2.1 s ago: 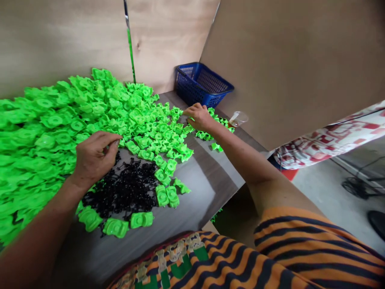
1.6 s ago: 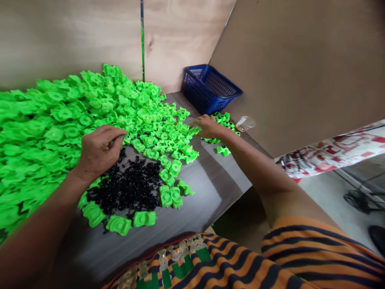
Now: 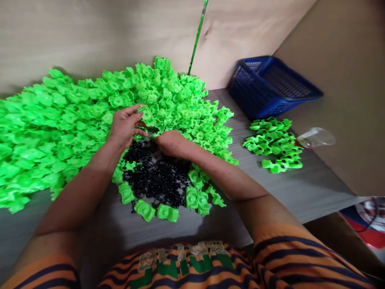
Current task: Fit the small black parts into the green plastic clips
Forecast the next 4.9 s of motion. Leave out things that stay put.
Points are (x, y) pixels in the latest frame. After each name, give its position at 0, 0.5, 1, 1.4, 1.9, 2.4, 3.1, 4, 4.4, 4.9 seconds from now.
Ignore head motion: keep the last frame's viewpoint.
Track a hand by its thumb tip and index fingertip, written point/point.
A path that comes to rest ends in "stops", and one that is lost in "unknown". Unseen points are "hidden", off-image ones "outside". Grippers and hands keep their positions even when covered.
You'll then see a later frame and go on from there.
green plastic clip: (146, 116) (149, 116) (156, 118) (158, 120) (158, 117) (156, 114) (156, 115) (139, 107) (138, 112) (139, 126)
small black part: hidden hidden (163, 124) (161, 123) (160, 121) (161, 115) (161, 116) (138, 104) (137, 107) hidden
left hand: (146, 111)/(146, 106) (149, 116)/(148, 107) (157, 127)/(159, 111) (160, 130)/(164, 114) (163, 123)/(163, 113) (159, 120)/(160, 110) (158, 121)/(160, 112) (146, 111)/(139, 99) (140, 112)/(142, 106) (147, 117)/(141, 110)
right hand: (160, 143)/(158, 145) (161, 145)/(159, 147) (161, 130)/(166, 128) (162, 123)/(163, 123) (162, 122)/(165, 121) (160, 115)/(163, 119) (162, 117)/(164, 121) (164, 143)/(164, 147) (161, 147)/(160, 149) (162, 138)/(157, 139)

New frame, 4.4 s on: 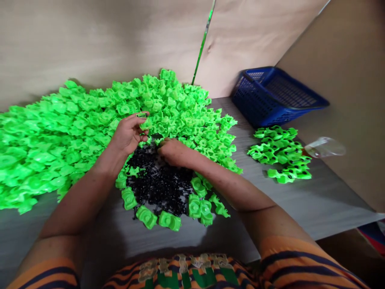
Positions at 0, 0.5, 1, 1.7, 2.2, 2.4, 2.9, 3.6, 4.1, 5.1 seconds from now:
green plastic clip: (144, 120) (144, 133) (143, 142) (144, 142) hidden hidden hidden hidden hidden (143, 140)
green plastic clip: hidden hidden (157, 130) (157, 126) (161, 124) (161, 123) (161, 122) (161, 119) (161, 120) (154, 124)
left hand: (146, 120)/(148, 114) (152, 124)/(146, 118) (160, 121)/(152, 124) (158, 126)/(157, 117) (162, 129)/(161, 117) (163, 131)/(162, 118) (167, 129)/(164, 119) (165, 123)/(161, 115) (165, 124)/(161, 118) (154, 118)/(151, 112)
right hand: (164, 153)/(163, 155) (166, 145)/(161, 146) (171, 140)/(168, 145) (172, 131)/(171, 135) (169, 122)/(165, 127) (167, 122)/(163, 126) (167, 123)/(165, 129) (164, 122)/(170, 123) (167, 122)/(167, 125) (163, 138)/(162, 144)

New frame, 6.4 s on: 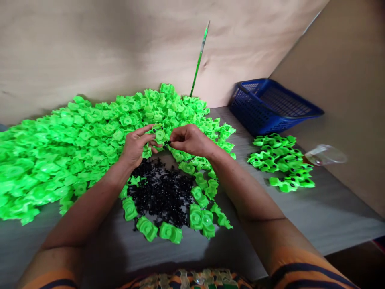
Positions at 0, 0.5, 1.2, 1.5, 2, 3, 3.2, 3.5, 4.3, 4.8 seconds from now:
green plastic clip: (161, 135) (163, 134) (163, 134) (161, 133) (160, 132) (160, 130) (162, 133) (163, 134) (167, 136) (205, 128)
left hand: (158, 135)/(158, 125) (161, 141)/(161, 124) (165, 142)/(161, 124) (163, 141)/(158, 123) (162, 139)/(157, 122) (162, 138)/(159, 128) (163, 133)/(162, 130) (146, 124)/(152, 124) (150, 126)/(153, 126) (155, 145)/(159, 131)
right hand: (172, 145)/(173, 146) (172, 141)/(169, 144) (171, 141)/(167, 144) (169, 140)/(168, 143) (167, 138)/(168, 141) (158, 137)/(166, 129) (157, 139)/(164, 129) (160, 140)/(165, 131) (163, 141)/(161, 137) (205, 132)/(204, 130)

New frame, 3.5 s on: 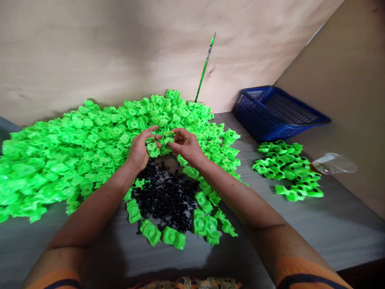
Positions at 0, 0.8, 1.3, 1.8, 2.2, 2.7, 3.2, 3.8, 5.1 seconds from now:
green plastic clip: (153, 149) (154, 148) (157, 151) (164, 148) (162, 146) (162, 143) (168, 147) stops
green plastic clip: (168, 138) (172, 140) (209, 133) hidden hidden hidden hidden hidden hidden
small black part: hidden hidden hidden hidden hidden (172, 166) (171, 152) stops
left hand: (153, 128)/(158, 128) (156, 130)/(159, 130) (161, 148)/(164, 135) (172, 152)/(170, 140) (169, 145)/(166, 136) (164, 142)/(165, 132) (167, 153)/(173, 136) (174, 159)/(176, 137) (176, 157)/(175, 135)
right hand: (165, 143)/(170, 135) (168, 144)/(166, 141) (209, 137)/(208, 135) (214, 155)/(209, 154) (180, 171)/(176, 171) (178, 166)/(175, 169) (174, 154)/(171, 153) (176, 155)/(172, 154) (174, 153)/(178, 156)

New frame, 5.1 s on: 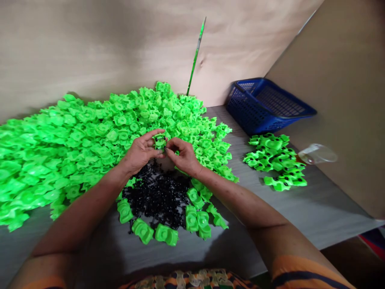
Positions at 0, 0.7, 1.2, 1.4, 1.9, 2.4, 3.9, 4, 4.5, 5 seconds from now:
green plastic clip: (159, 142) (160, 142) (162, 141) (163, 141) (216, 126) hidden hidden hidden hidden hidden
small black part: hidden hidden hidden hidden hidden hidden (162, 151) (164, 149) (167, 143) (165, 144)
left hand: (167, 154)/(166, 131) (167, 154)/(166, 130) (168, 155)/(169, 129) (171, 156)/(172, 127) (125, 140)/(133, 129) (120, 135)/(125, 128) (158, 146)/(158, 130) (160, 146)/(158, 131) (160, 142)/(158, 130) (164, 148)/(162, 134)
right hand: (165, 150)/(169, 152) (166, 148)/(169, 153) (161, 148)/(167, 149) (160, 149)/(164, 143) (219, 132)/(220, 129) (197, 150)/(194, 147) (161, 150)/(160, 151) (165, 146)/(164, 147) (167, 143)/(170, 142) (166, 144)/(161, 144)

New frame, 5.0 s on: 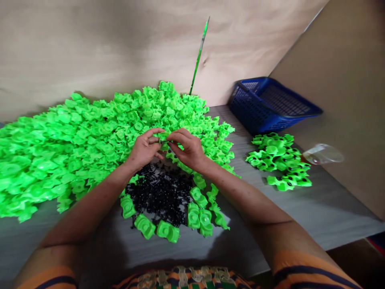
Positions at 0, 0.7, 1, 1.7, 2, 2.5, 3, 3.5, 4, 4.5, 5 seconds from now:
left hand: (167, 145)/(165, 132) (170, 139)/(167, 134) (168, 136)/(163, 130) (167, 137)/(165, 131) (167, 138)/(165, 131) (167, 139)/(166, 133) (166, 138)/(167, 134) (167, 139)/(167, 134) (166, 138)/(167, 133) (160, 141)/(159, 124) (158, 142)/(158, 123)
right hand: (169, 141)/(164, 142) (171, 140)/(163, 141) (170, 139)/(169, 133) (165, 139)/(169, 138) (165, 138)/(170, 139) (167, 139)/(170, 139) (163, 139)/(171, 140) (163, 140)/(171, 143) (165, 137)/(172, 142) (161, 169)/(160, 169) (169, 163)/(167, 166)

